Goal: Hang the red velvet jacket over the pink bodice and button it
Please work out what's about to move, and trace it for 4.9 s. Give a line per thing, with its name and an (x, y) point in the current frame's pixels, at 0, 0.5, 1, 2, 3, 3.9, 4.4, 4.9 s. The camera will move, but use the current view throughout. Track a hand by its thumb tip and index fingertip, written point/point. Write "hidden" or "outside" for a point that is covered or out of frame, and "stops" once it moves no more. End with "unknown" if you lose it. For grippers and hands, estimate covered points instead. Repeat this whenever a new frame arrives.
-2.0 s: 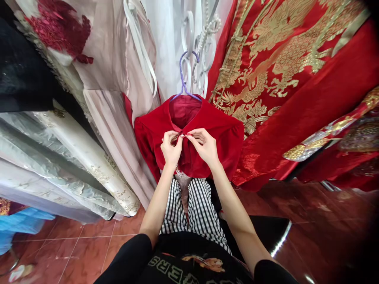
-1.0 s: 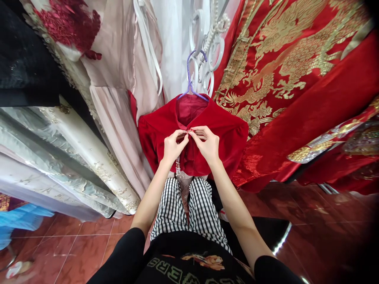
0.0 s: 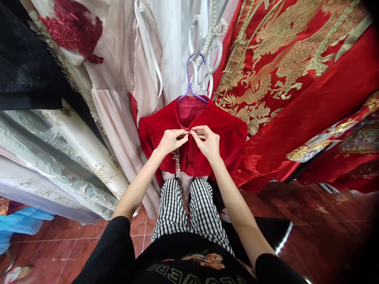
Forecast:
left hand: (187, 135)/(190, 135) (187, 134)/(186, 132) (185, 146)/(188, 137) (169, 145)/(165, 144) (168, 144)/(168, 143) (173, 145)/(170, 143) (173, 148)/(168, 148) (183, 160)/(183, 156)
right hand: (192, 131)/(192, 130) (196, 132)/(197, 128) (209, 149)/(208, 154) (181, 155)/(190, 137) (177, 148)/(175, 145) (174, 143)/(172, 141) (175, 148)/(174, 142) (197, 165)/(197, 164)

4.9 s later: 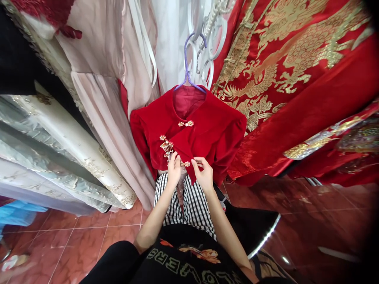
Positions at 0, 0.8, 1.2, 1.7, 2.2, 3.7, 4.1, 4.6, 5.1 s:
left hand: (179, 155)/(180, 151) (164, 170)/(155, 160) (169, 161)/(165, 159) (163, 165)/(155, 156) (171, 153)/(160, 147) (169, 164)/(155, 154) (171, 155)/(158, 150) (171, 161)/(171, 160) (172, 157)/(172, 156)
right hand: (193, 160)/(193, 160) (197, 157)/(197, 156) (199, 156)/(198, 154) (198, 156)/(197, 155) (196, 157)/(196, 156) (197, 157)/(197, 156) (188, 161)/(191, 159) (188, 163)/(191, 158) (184, 159)/(179, 154)

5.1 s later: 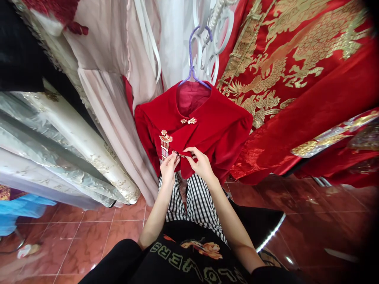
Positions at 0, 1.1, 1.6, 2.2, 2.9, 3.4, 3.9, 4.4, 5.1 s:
left hand: (175, 154)/(175, 153) (182, 152)/(180, 153) (145, 159)/(142, 159) (180, 154)/(180, 149) (179, 154)/(181, 155) (176, 153)/(180, 155) (175, 153)/(179, 153) (165, 139)/(168, 135) (169, 132)/(171, 134)
right hand: (187, 157)/(182, 151) (184, 153)/(181, 146) (236, 152)/(233, 152) (188, 156)/(186, 154) (183, 156)/(181, 151) (181, 155)/(182, 151) (181, 156)/(185, 152) (184, 159)/(186, 155) (184, 160)/(187, 156)

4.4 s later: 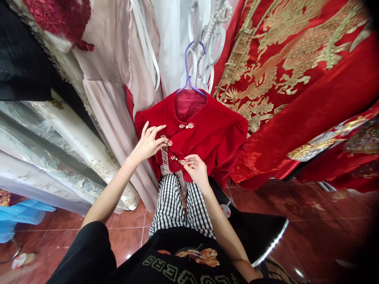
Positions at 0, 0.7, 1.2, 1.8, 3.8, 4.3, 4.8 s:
red velvet jacket: (190, 135) (190, 135) (191, 135) (191, 136) hidden (192, 213) (192, 213)
pink embroidered bodice: (180, 177) (180, 177) (180, 177) (180, 177) (184, 153) (187, 148) (181, 149)
left hand: (164, 143)/(167, 140) (168, 136)/(170, 138) (188, 127)/(189, 125) (186, 123)/(187, 127) unknown
right hand: (183, 162)/(185, 159) (183, 164)/(186, 160) (185, 164)/(188, 161) (186, 165)/(188, 163) (211, 101)/(208, 107) (221, 108)/(217, 113) (220, 111)/(221, 107)

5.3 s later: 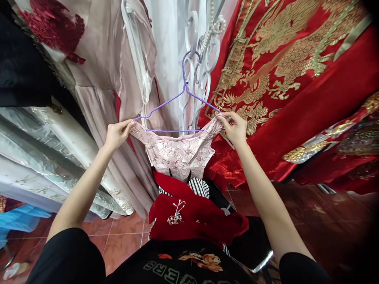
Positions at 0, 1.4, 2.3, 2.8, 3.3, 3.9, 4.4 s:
pink embroidered bodice: (179, 153) (192, 156) (185, 156) (178, 154) (178, 154) (185, 154) (183, 152)
left hand: (134, 124)/(135, 123) (157, 112)/(155, 119) (146, 119)/(146, 121) (119, 129)/(123, 130) (119, 128)/(124, 129) (154, 110)/(156, 110) (224, 244)/(218, 208)
right hand: (218, 116)/(218, 116) (256, 125)/(254, 129) (218, 111)/(215, 113) (216, 112)/(213, 113) (216, 112)/(215, 114) (216, 112)/(214, 114) (228, 114)/(226, 109)

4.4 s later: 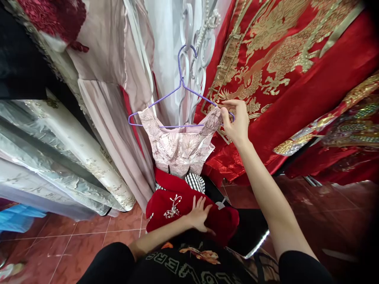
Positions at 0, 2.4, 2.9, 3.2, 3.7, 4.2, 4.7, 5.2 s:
red velvet jacket: (187, 209) hidden (188, 124) (184, 123) (188, 116) (187, 116) (186, 124) (191, 130)
pink embroidered bodice: (180, 148) (174, 154) (175, 151) (174, 151) (180, 154) stops
left hand: (219, 233)/(213, 202) (177, 94)/(174, 112) (180, 88)/(179, 109) (171, 102)/(168, 102) (136, 105)/(137, 93) (123, 115)/(121, 103) (157, 136)/(153, 120) (166, 123)/(160, 109)

